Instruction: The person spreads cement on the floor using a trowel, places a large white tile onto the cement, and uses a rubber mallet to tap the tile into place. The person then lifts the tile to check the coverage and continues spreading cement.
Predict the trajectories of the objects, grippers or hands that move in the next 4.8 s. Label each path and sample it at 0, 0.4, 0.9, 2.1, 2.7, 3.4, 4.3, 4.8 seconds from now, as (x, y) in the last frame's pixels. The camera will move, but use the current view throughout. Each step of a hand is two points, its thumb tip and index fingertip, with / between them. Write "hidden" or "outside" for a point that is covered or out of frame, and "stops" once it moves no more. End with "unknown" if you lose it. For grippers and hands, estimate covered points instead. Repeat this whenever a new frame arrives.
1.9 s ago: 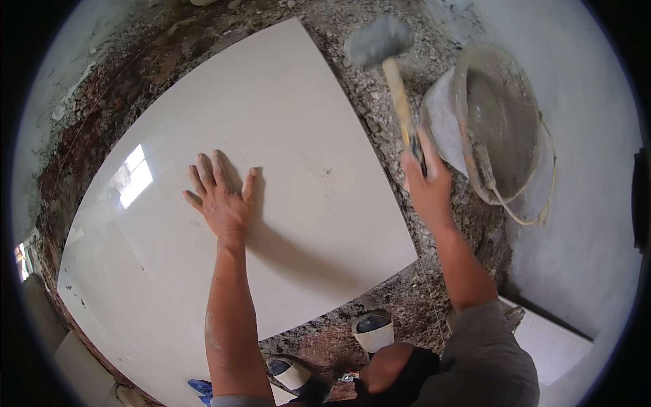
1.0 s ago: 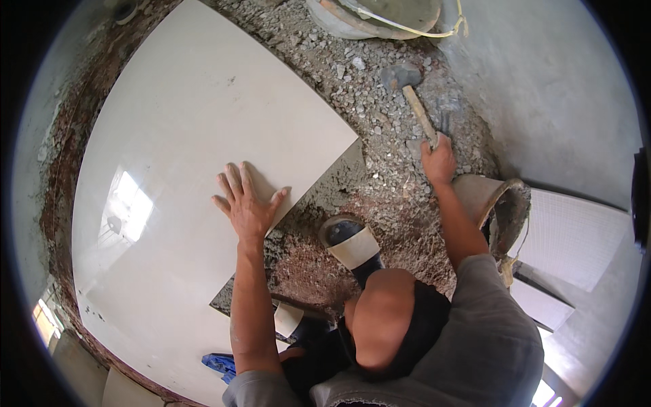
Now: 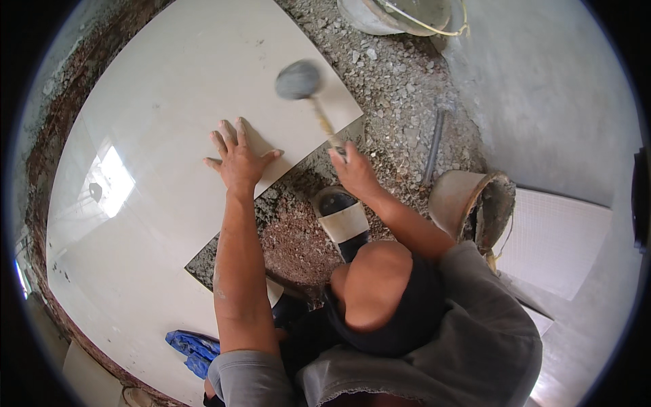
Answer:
rubber mallet with wooden handle: (314, 104) (307, 90) (307, 114) (255, 41) (185, 24) (272, 86) (282, 108) (414, 108)
right hand: (331, 150)/(344, 148) (327, 151)/(340, 148) (329, 154)/(343, 152) (284, 79)/(296, 80) (214, 65)/(228, 64) (306, 119)/(313, 115) (309, 146)/(324, 142) (411, 143)/(424, 143)

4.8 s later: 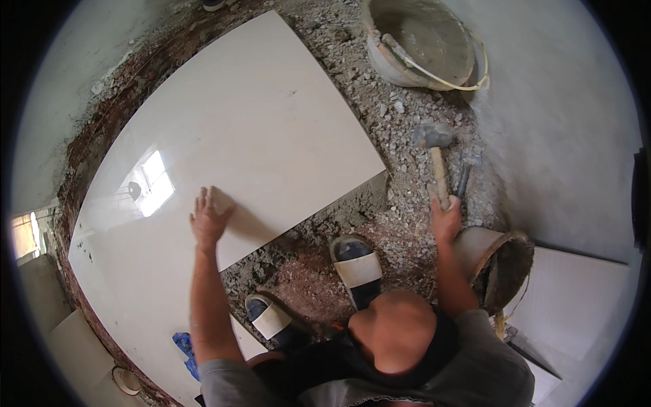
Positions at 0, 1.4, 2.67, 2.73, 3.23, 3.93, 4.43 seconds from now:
left hand: (233, 207)/(209, 190) (208, 277)/(218, 277) (201, 285)/(216, 275) (201, 286)/(215, 276) (206, 285)/(214, 279) (186, 280)/(200, 273) (173, 295)/(190, 298)
right hand: (433, 197)/(448, 198) (393, 159)/(394, 159) (387, 150)/(400, 156) (385, 149)/(399, 154) (384, 140)/(401, 151) (364, 63)/(371, 74) (350, 39)/(355, 53)

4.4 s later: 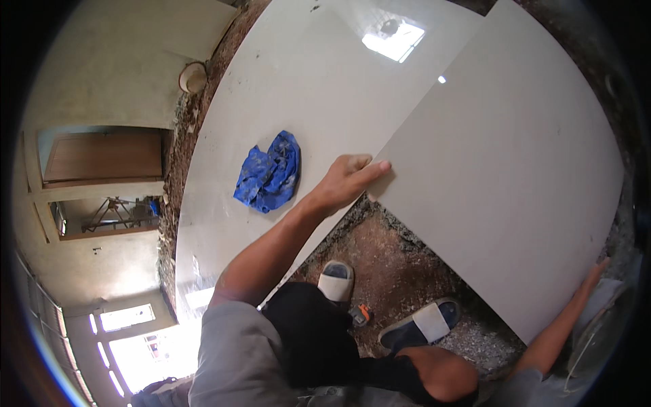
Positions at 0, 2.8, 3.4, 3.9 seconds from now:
large glossy white tile: (514, 168) (206, 159) (173, 182) (157, 237)
left hand: (385, 165)/(380, 179) (318, 232)/(348, 242) (196, 316)/(166, 252) (189, 274)/(163, 253)
right hand: (608, 256)/(598, 258) (105, 137)/(90, 118) (110, 148)/(109, 125) (111, 176)/(118, 169)

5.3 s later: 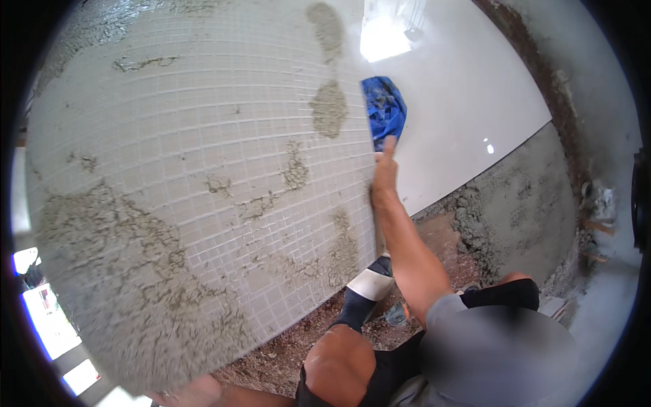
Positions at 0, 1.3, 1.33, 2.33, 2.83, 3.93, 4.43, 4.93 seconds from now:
large glossy white tile: (198, 173) (316, 130) (315, 129) (361, 138) (366, 145) (544, 221) stops
left hand: (147, 385)/(139, 356) (203, 269)/(216, 254) (203, 268)/(216, 253) (213, 247)/(228, 237) (212, 240)/(223, 229) (514, 75)/(482, 61) (528, 243)/(518, 241) (524, 255)/(515, 250)
right hand: (390, 138)/(362, 160) (457, 154)/(437, 172) (457, 154)/(436, 172) (451, 147)/(435, 168) (449, 145)/(443, 162) outside outside outside

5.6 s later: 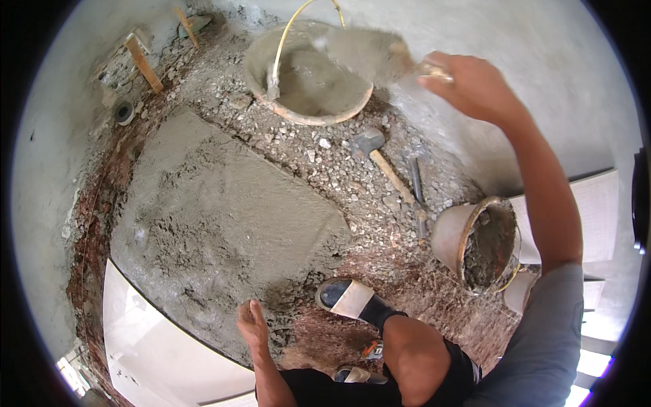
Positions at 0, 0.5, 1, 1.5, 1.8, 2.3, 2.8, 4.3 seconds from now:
cement trowel with wooden handle: (387, 59) (332, 94) (331, 99) (356, 105) (457, 198) (493, 266) (480, 249) (488, 258)
left hand: (253, 303)/(254, 305) (235, 323)/(238, 324) (238, 314)/(243, 316) (244, 320)/(247, 320) (248, 320)/(250, 318) (269, 312)/(267, 309) (265, 326)/(265, 322) (272, 325)/(272, 321)
right hand: (431, 82)/(435, 70) (347, 93)/(352, 92) (332, 101)/(346, 106) (376, 113)/(379, 113) (486, 216)/(481, 213) (502, 282)/(506, 276) (491, 257)/(495, 261) (498, 268)/(502, 274)

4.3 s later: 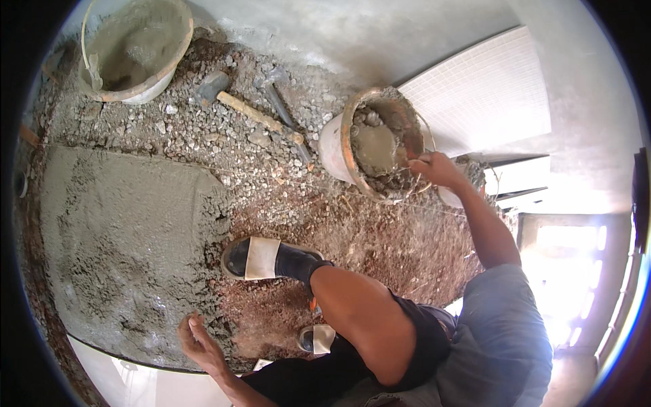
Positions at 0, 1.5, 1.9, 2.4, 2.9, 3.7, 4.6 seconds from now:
cement trowel with wooden handle: (395, 156) (396, 160) (406, 152) (424, 155) (409, 153) (192, 134) (97, 145)
left hand: (190, 320)/(192, 314) (192, 310)/(192, 307) (194, 309)/(193, 307) (189, 321)/(190, 318) (166, 338)/(169, 333) (172, 383)/(179, 396) unknown
right hand: (412, 163)/(422, 170) (414, 169)/(423, 179) (426, 158)/(435, 156) (436, 168)/(449, 166) (419, 163)/(423, 174) (224, 137)/(233, 133) (102, 140)/(117, 125)

